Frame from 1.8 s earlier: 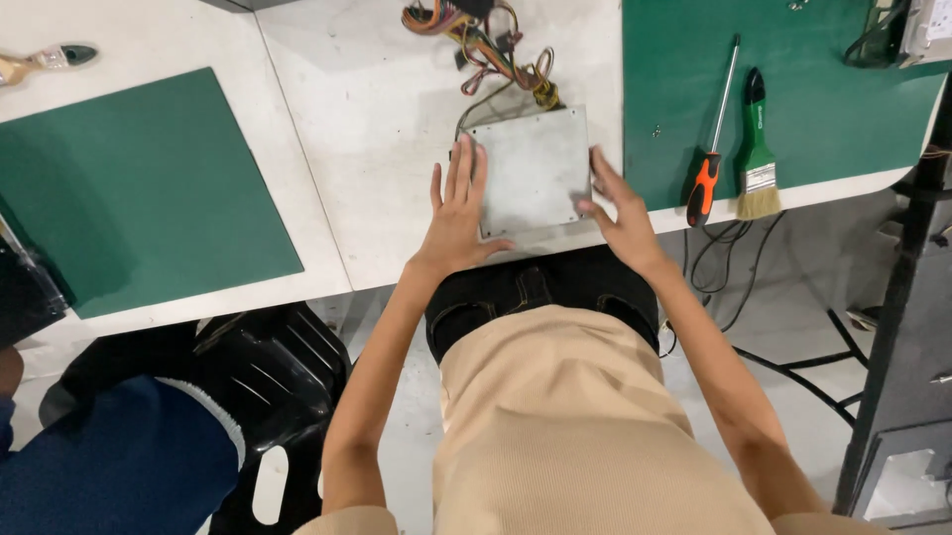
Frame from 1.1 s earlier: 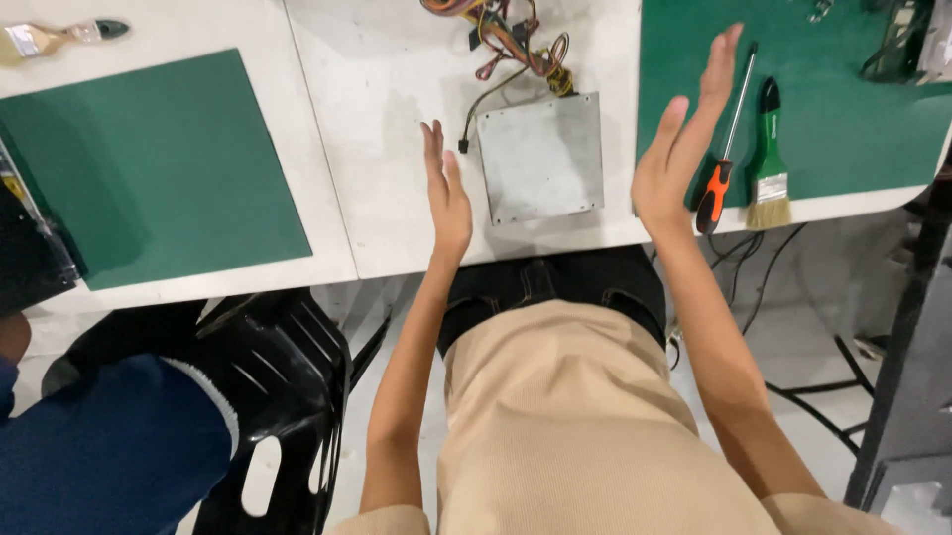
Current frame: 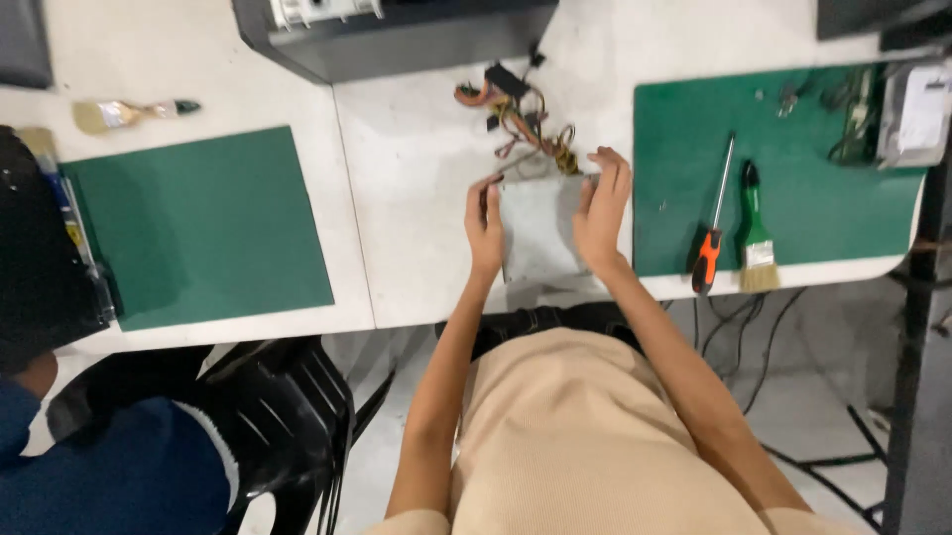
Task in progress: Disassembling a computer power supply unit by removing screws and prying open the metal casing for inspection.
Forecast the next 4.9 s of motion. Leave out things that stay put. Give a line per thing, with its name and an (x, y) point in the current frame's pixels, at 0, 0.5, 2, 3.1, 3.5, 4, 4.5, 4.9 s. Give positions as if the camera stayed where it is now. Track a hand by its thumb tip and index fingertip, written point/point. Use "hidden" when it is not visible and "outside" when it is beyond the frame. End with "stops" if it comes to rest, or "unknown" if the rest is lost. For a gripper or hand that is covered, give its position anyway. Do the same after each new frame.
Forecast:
orange and black screwdriver: (714, 229) (714, 229) (714, 229) (704, 338) (727, 328) (625, 283) (578, 299) (617, 326)
small silver screw: hidden hidden hidden hidden hidden hidden (446, 225) (450, 254)
left hand: (498, 190)/(497, 175) (512, 227)/(482, 201) (500, 180)/(511, 175) (645, 203)/(643, 192) (658, 191)/(652, 185) (510, 193)/(515, 192) (441, 232)/(453, 224) (458, 253)/(451, 254)
right hand: (590, 167)/(582, 153) (437, 166)/(423, 166) (609, 172)/(593, 165) (679, 354)/(695, 338) (694, 349)/(723, 332) (628, 326)/(635, 290) (600, 326)/(603, 290) (649, 349)/(642, 299)

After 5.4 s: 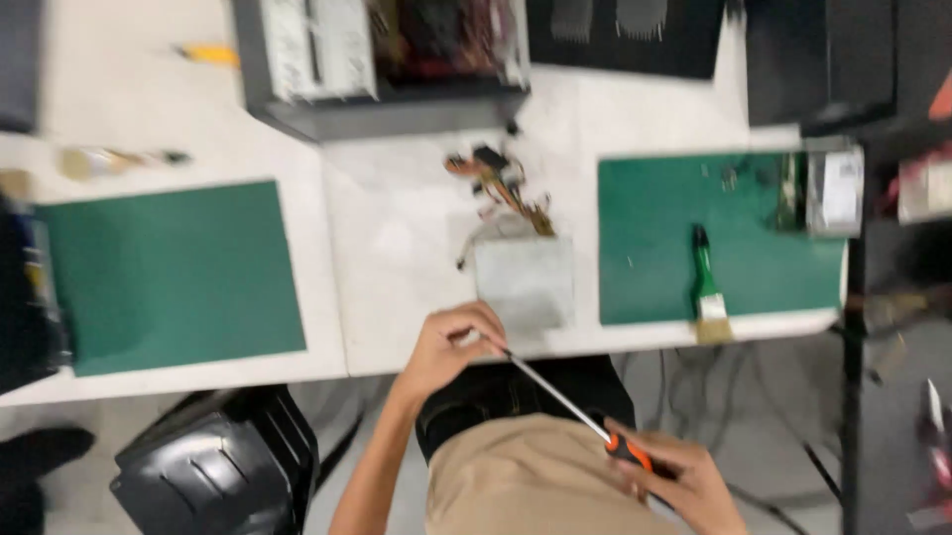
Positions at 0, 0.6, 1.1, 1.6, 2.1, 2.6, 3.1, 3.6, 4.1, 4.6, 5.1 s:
orange and black screwdriver: (598, 431) (618, 440) (669, 352) (669, 297) (661, 283) (653, 263) (618, 254) (621, 255) (624, 259) (624, 260) (613, 270)
small silver screw: hidden hidden (609, 276) (573, 256) (563, 254) (560, 255) (558, 257) (555, 256) hidden hidden hidden
left hand: (505, 350)/(502, 355) (536, 394)/(536, 396) (571, 288)/(547, 232) (570, 294)/(546, 245) (571, 297)/(548, 244) (573, 297)/(549, 243) (573, 297)/(550, 244) (571, 296)/(549, 244) (596, 255)/(596, 250) (573, 278)/(575, 245) (577, 266)/(567, 249)
right hand: (624, 472)/(608, 436) (629, 457)/(629, 430) (667, 374)/(681, 354) (692, 304)/(681, 290) (691, 281)/(676, 280) (721, 260)/(668, 253) (664, 261)/(643, 233) (662, 261)/(644, 247) (616, 254)/(620, 244) (642, 235)/(679, 216) (608, 259)/(656, 239)

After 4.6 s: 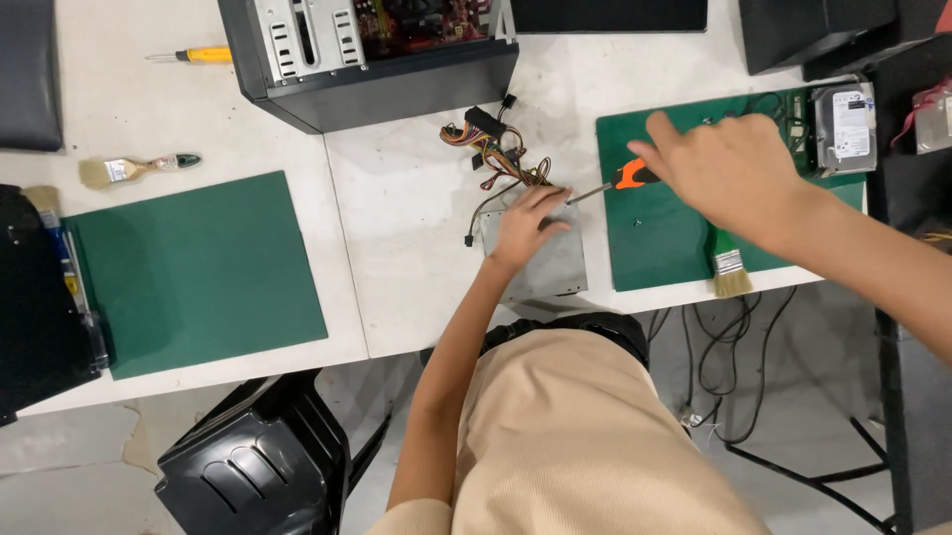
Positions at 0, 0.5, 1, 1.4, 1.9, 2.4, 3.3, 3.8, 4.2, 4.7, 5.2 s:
right hand: (637, 157)/(672, 132) (604, 186)/(650, 156) (645, 197)/(631, 155) (629, 191)/(633, 138) (667, 164)/(649, 153) (631, 170)/(657, 144) (640, 193)/(622, 142) (659, 192)/(634, 166) (633, 198)/(623, 171) (647, 184)/(643, 158) (588, 192)/(601, 194)

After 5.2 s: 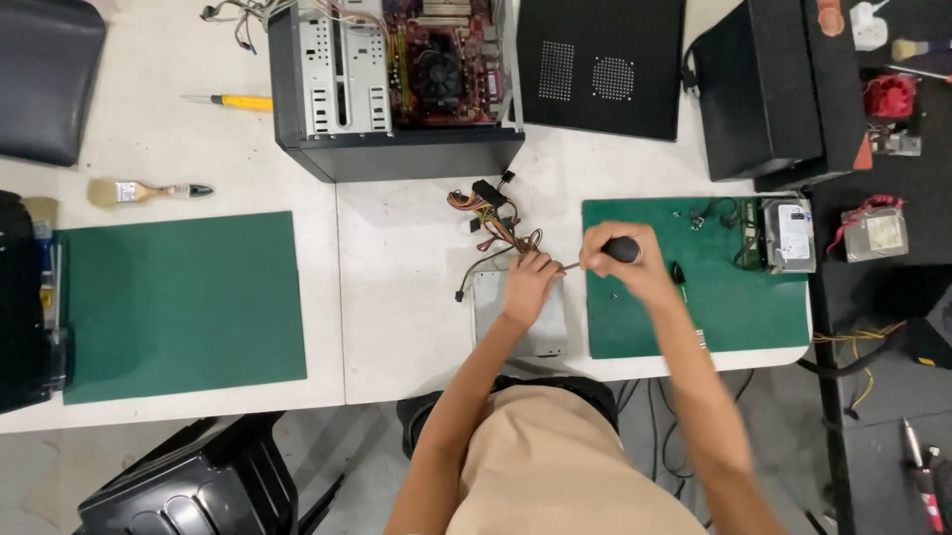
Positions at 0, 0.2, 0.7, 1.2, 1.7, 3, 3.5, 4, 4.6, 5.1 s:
orange and black screwdriver: (610, 254) (581, 269) (603, 259) (616, 270) (625, 250) (708, 308) (672, 377) (667, 419) (670, 410) (696, 404)
left hand: (566, 272)/(559, 270) (561, 271)/(557, 271) (563, 269)/(558, 270) (566, 284)/(560, 269) (516, 290)/(498, 256) (552, 297)/(554, 268) (580, 296)/(573, 276) (611, 300)/(605, 295) (615, 290)/(608, 291) (606, 313)/(611, 318)
right hand: (579, 258)/(589, 262) (545, 262)/(553, 260) (586, 235)/(580, 245) (606, 244)/(591, 220) (683, 209)/(669, 188) (702, 300)/(727, 296) (673, 414)/(685, 402) (664, 450)/(668, 445) (665, 438)/(674, 439) (692, 438)/(690, 436)

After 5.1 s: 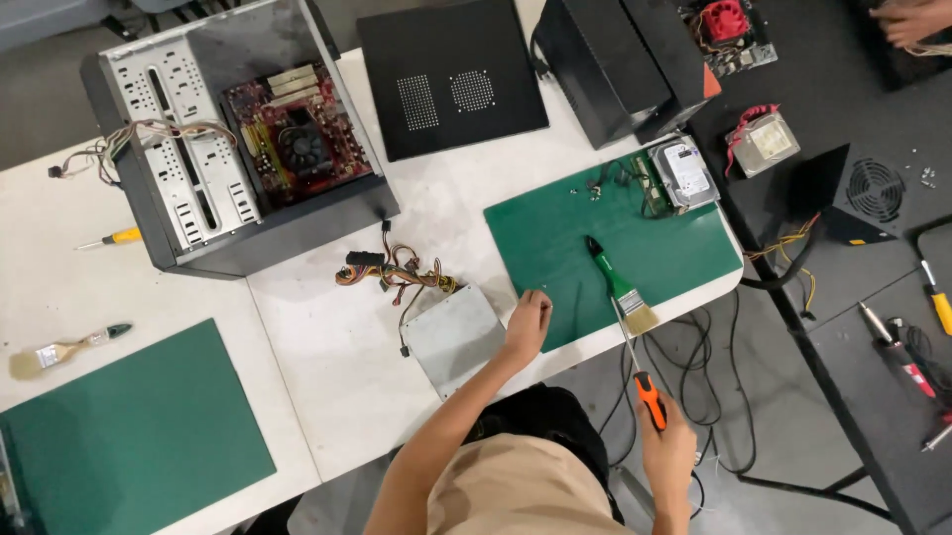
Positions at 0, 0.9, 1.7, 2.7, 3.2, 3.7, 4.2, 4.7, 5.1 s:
orange and black screwdriver: (638, 372) (569, 398) (564, 412) (577, 425) (598, 421) (590, 388) (527, 336) (495, 325) (483, 324)
small silver screw: hidden (429, 344) (428, 359) (427, 384) (481, 354) (486, 328) (425, 320) (406, 333) (398, 335)
left hand: (540, 311)/(546, 314) (419, 343)/(427, 339) (423, 353)/(425, 357) (419, 371)/(424, 379) (326, 378)/(323, 314) (419, 341)/(410, 338) (414, 341)/(408, 328) stops
right hand: (642, 407)/(644, 405) (598, 435)/(596, 409) (594, 449)/(593, 418) (614, 437)/(588, 433) (633, 441)/(610, 424) (622, 408)/(619, 393) (557, 347)/(550, 331) (517, 330)/(515, 317) (503, 331)/(504, 314)

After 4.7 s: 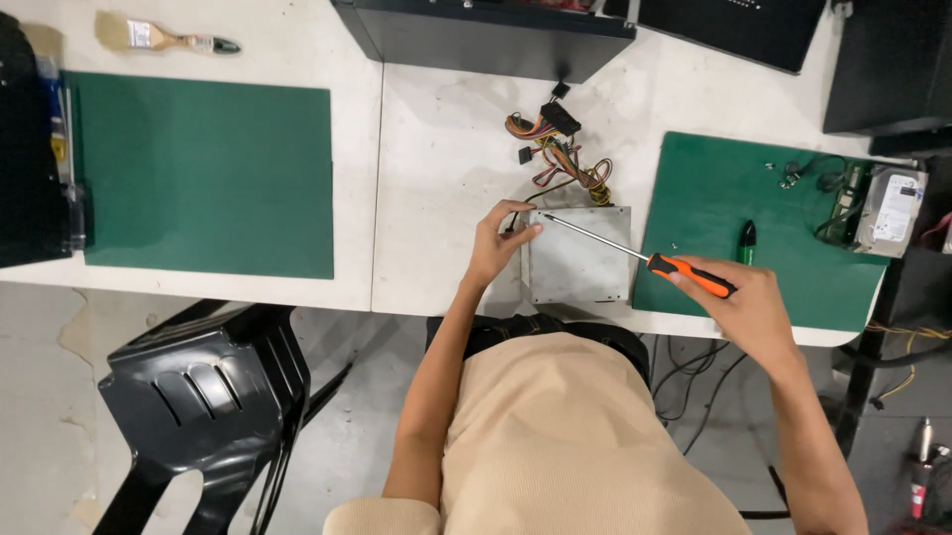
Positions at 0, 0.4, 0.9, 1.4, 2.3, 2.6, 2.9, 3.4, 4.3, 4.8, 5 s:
orange and black screwdriver: (649, 260) (641, 253) (565, 209) (568, 203) (580, 207) (581, 211) (588, 213) (588, 211) (584, 207) (582, 218) (580, 209)
small silver screw: (544, 215) (536, 214) (530, 213) (527, 214) stops
right hand: (677, 279)/(675, 263) (665, 273)/(669, 255) (578, 220)/(588, 208) (564, 204)/(588, 153) (608, 220)/(589, 173) (674, 224)/(570, 174) (620, 243)/(583, 162) (642, 221)/(599, 186) (587, 212)/(609, 168) (614, 232)/(585, 195) (585, 222)/(616, 168)

